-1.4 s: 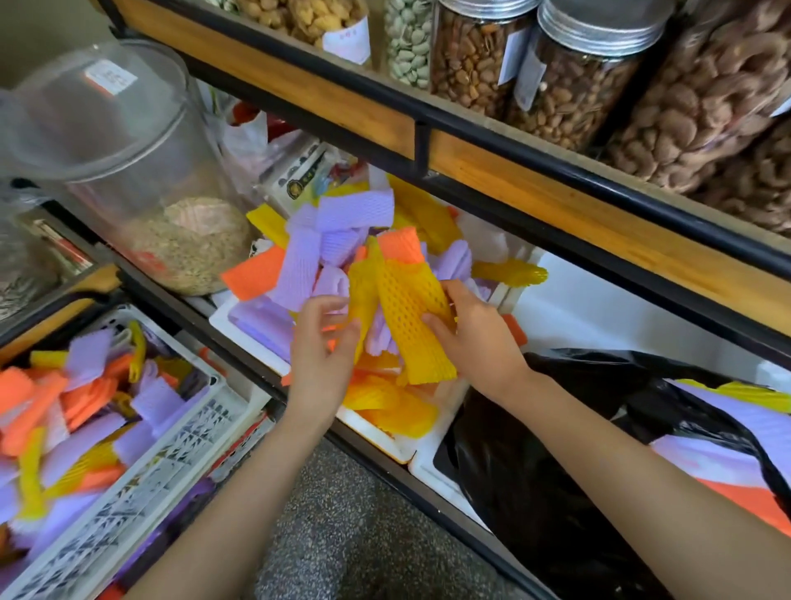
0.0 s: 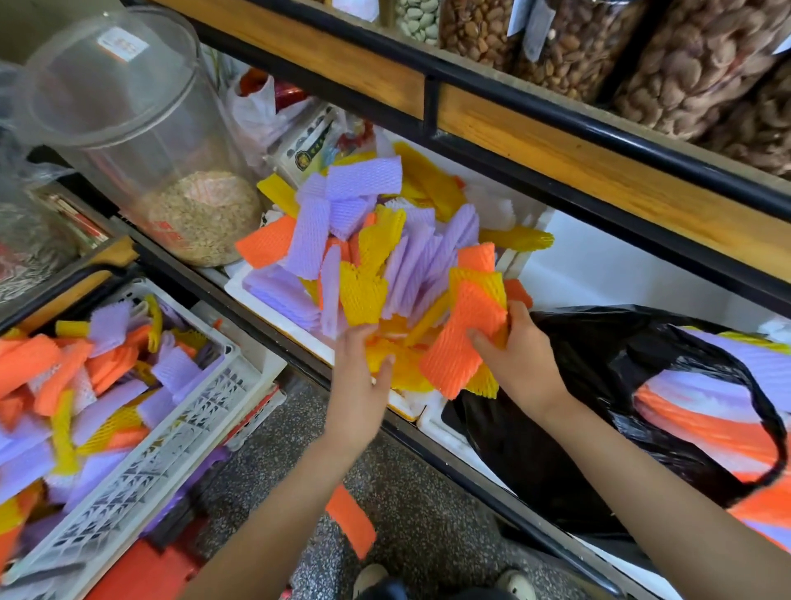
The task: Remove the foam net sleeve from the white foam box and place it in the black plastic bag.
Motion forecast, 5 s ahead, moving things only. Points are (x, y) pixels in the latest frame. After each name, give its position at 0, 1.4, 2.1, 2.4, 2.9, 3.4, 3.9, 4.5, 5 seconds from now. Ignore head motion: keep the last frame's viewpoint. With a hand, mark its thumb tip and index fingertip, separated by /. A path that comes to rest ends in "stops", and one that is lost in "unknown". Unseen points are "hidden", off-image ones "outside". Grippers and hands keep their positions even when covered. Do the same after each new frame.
bunch of yellow and orange foam net sleeves: (470, 324) (369, 396) outside outside outside (366, 592) outside outside outside
orange foam net sleeve: (351, 520) (351, 520) (351, 520) (351, 520) (351, 520) (406, 576) (422, 587) (429, 565) (590, 476)
left hand: (389, 353)/(378, 326) (334, 379)/(330, 405) outside outside outside (367, 595)/(351, 584) outside/(360, 588) outside outside
right hand: (467, 327)/(489, 319) (388, 389)/(413, 355) outside/(427, 563) outside/(433, 585) (441, 568)/(435, 546) (424, 555)/(418, 526) (429, 561)/(432, 546) outside outside

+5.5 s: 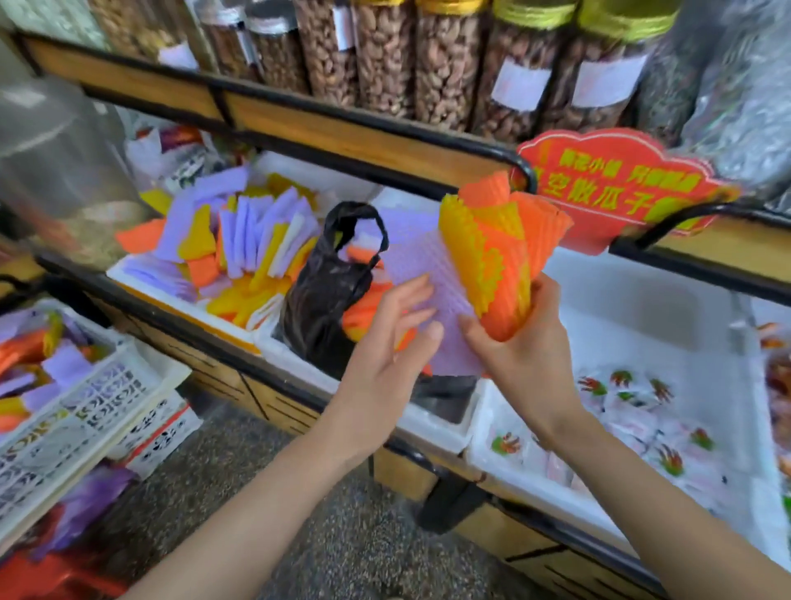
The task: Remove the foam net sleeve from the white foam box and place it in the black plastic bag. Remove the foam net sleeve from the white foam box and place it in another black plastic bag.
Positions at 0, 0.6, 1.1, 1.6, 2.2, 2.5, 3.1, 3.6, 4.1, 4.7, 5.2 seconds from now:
bunch of yellow and orange foam net sleeves: (492, 260) (395, 229) (405, 226) (356, 228) (356, 228) (356, 228) hidden hidden hidden hidden hidden
black plastic bag: (346, 297) (404, 295) (388, 307) (394, 308) (403, 311) (403, 311) (382, 310) (372, 314) (254, 362) (122, 435) (154, 494)
left hand: (449, 317)/(441, 271) (329, 215)/(337, 212) (391, 255)/(392, 249) (420, 271)/(413, 258) (384, 224)/(385, 239) (369, 215)/(362, 218) (355, 242)/(353, 246) (299, 206)/(300, 199) (151, 223)/(159, 233) outside outside
right hand: (461, 306)/(517, 267) (427, 297)/(405, 245) (391, 291)/(405, 236) (492, 268)/(503, 288) (394, 234)/(394, 249) (375, 228)/(378, 223) (348, 264)/(349, 251) (332, 208)/(342, 221) (197, 215)/(205, 218) (11, 350)/(20, 365) (67, 377)/(44, 378)

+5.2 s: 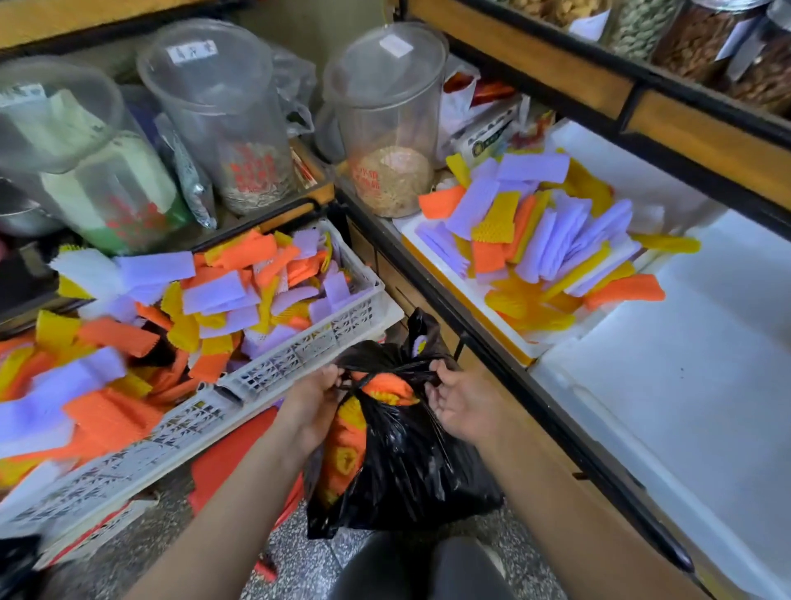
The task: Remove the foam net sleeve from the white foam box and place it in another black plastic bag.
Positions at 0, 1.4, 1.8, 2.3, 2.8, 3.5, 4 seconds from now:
black plastic bag: (402, 439) (405, 410) (401, 401) (412, 420) (394, 411) stops
bunch of purple and yellow foam net sleeves: hidden hidden hidden hidden (345, 279) (444, 257) (478, 249)
left hand: (335, 372)/(345, 372) (361, 348)/(354, 343) (336, 326)/(333, 319) (292, 306)/(287, 300) (336, 281)/(335, 278) (435, 256)/(428, 267) (468, 244)/(456, 255)
right hand: (434, 365)/(428, 366) (370, 341)/(382, 343) (379, 335)/(391, 334) (391, 339)/(402, 336) (356, 294)/(360, 289) (518, 258)/(543, 236) (580, 261)/(606, 246)

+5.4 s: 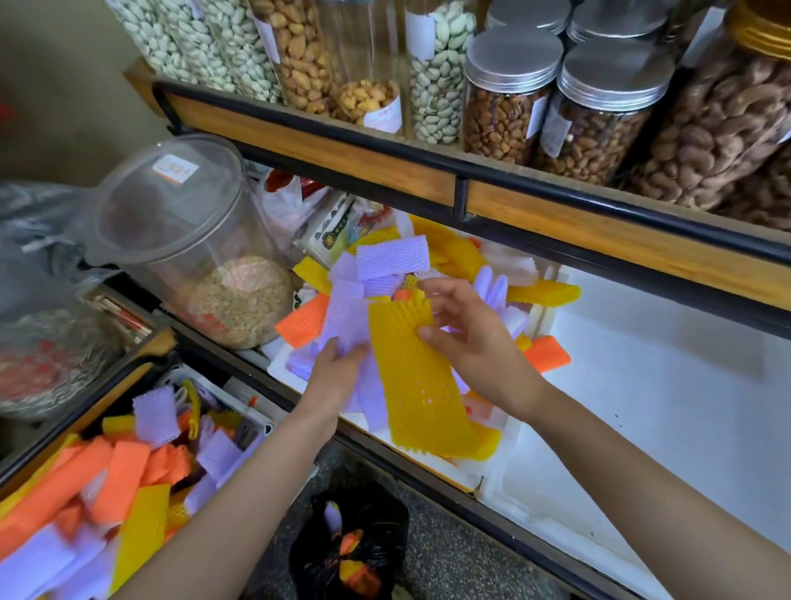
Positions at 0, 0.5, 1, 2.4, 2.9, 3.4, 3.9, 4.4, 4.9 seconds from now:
bunch of purple and yellow foam net sleeves: (395, 367) (360, 389) (356, 400) (162, 516) outside hidden hidden hidden hidden
left hand: (362, 341)/(356, 344) (368, 377)/(365, 355) (359, 387)/(353, 372) (150, 531)/(147, 517) unknown
right hand: (418, 328)/(417, 291) (374, 357)/(379, 327) (410, 387)/(444, 330) (193, 576)/(177, 530) outside unknown

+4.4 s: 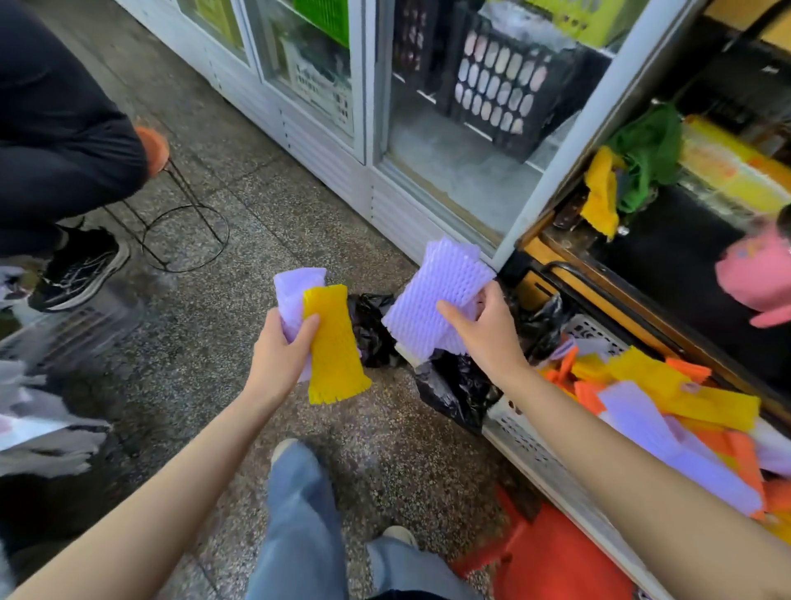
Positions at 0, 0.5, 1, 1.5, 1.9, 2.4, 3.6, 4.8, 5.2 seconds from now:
bunch of purple and yellow foam net sleeves: (334, 334) (304, 237) (380, 198) (397, 252) (385, 307) (385, 324) (377, 296) (434, 468) outside
black plastic bag: (373, 329) (373, 329) (373, 329) (373, 329) (373, 329) (369, 326) (373, 276) (434, 344) (486, 573)
left hand: (308, 310)/(292, 327) (294, 223)/(275, 230) (356, 190)/(368, 198) (373, 231)/(381, 235) (354, 282)/(361, 278) (369, 302)/(369, 302) (403, 255)/(398, 258) (525, 405)/(506, 392) outside
right hand: (438, 298)/(459, 282) (359, 227)/(382, 221) (353, 195)/(396, 206) (388, 245)/(412, 254) (379, 304)/(396, 311) (381, 319)/(402, 331) (367, 297)/(390, 299) (420, 464)/(482, 503) outside

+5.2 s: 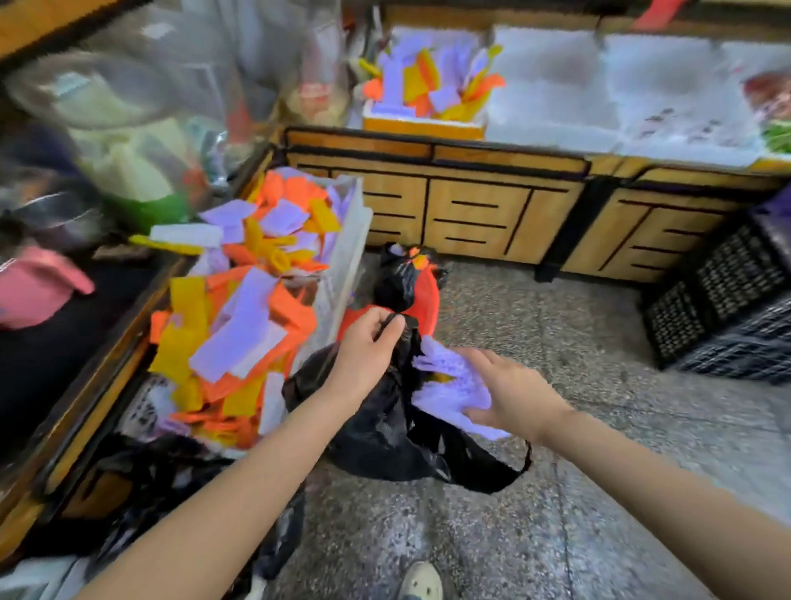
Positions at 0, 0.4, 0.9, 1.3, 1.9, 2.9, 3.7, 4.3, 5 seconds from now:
bunch of purple and yellow foam net sleeves: (454, 387) (567, 287) (583, 171) (610, 131) (601, 112) (570, 25) outside (571, 3) (544, 53)
black plastic bag: (395, 421) (507, 289) (544, 161) (566, 142) (625, 64) outside outside outside outside
left hand: (405, 312)/(403, 329) (487, 210)/(484, 237) (521, 176)/(516, 185) (544, 164)/(539, 172) (574, 75)/(579, 74) (535, 1)/(539, 5) outside (529, 25)/(528, 28) (505, 21)/(509, 25)
right hand: (468, 396)/(456, 337) (568, 296)/(585, 258) (583, 190)/(602, 159) (606, 153)/(628, 130) (601, 124)/(603, 108) (573, 46)/(573, 24) outside (569, 22)/(577, 6) (545, 69)/(546, 54)

